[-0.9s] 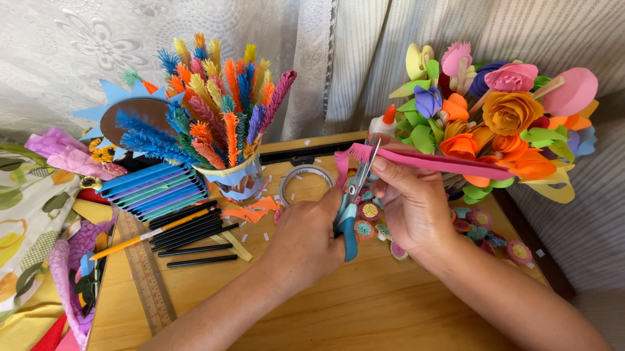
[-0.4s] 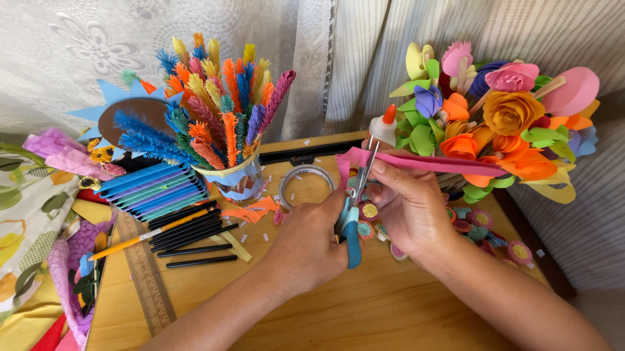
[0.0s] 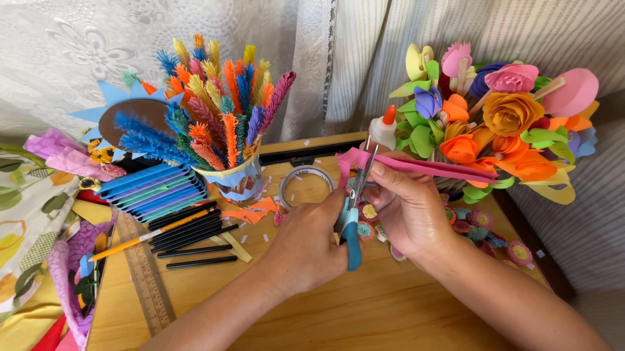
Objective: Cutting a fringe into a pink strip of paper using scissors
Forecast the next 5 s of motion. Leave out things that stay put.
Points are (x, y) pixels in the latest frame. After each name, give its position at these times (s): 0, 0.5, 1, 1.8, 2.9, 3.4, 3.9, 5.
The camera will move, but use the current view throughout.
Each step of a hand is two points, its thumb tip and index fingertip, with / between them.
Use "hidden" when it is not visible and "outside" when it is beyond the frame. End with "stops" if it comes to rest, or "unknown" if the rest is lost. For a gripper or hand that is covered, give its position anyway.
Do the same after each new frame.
left hand: (367, 237)/(357, 213) (367, 237)/(352, 218) (356, 243)/(356, 216) (339, 236)/(343, 203) (340, 238)/(336, 217) (359, 235)/(343, 217) (345, 235)/(339, 216) (356, 241)/(343, 223)

